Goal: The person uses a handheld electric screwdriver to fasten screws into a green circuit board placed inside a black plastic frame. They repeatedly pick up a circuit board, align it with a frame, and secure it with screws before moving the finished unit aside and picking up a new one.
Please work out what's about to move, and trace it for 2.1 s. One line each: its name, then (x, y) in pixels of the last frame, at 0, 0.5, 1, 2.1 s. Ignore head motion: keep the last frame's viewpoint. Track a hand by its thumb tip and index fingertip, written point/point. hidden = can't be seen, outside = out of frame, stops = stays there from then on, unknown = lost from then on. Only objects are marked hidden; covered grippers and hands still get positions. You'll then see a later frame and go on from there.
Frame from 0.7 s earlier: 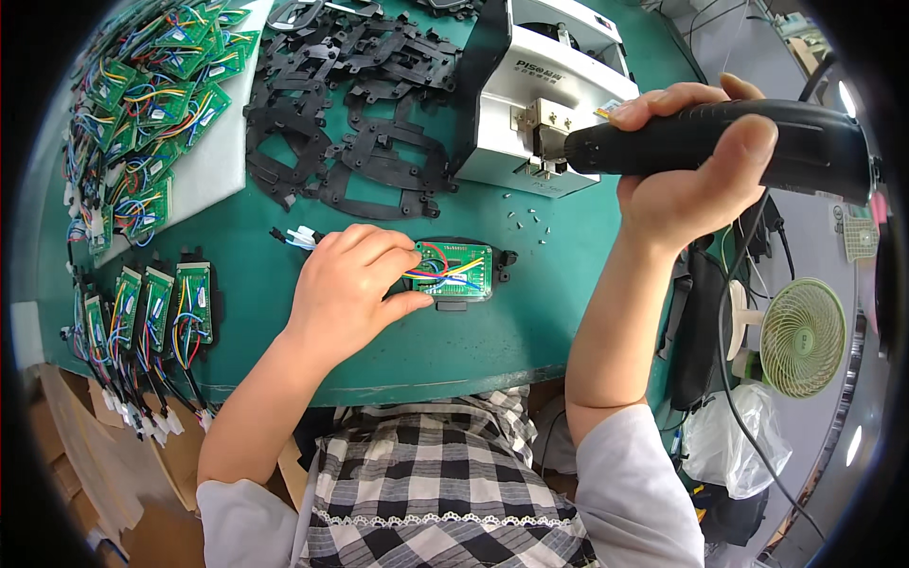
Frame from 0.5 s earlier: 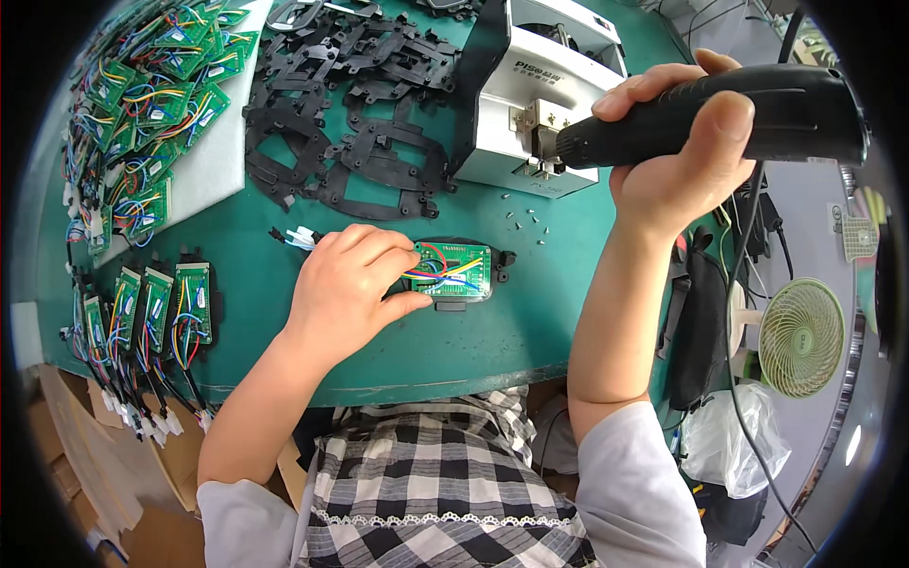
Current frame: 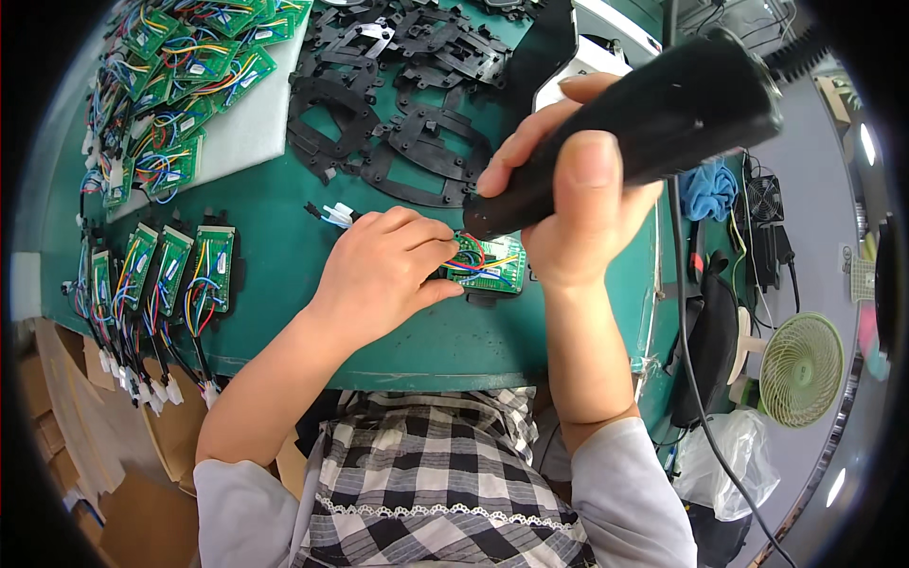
black electric screwdriver: (625, 135) (604, 137) (666, 152) (762, 165)
left hand: (449, 292)/(448, 252) (448, 293)/(451, 250) (452, 293)/(448, 253) (445, 263)/(442, 248)
right hand: (593, 145)/(567, 80) (561, 159)/(543, 86) (700, 136)/(650, 82) (813, 152)/(766, 104)

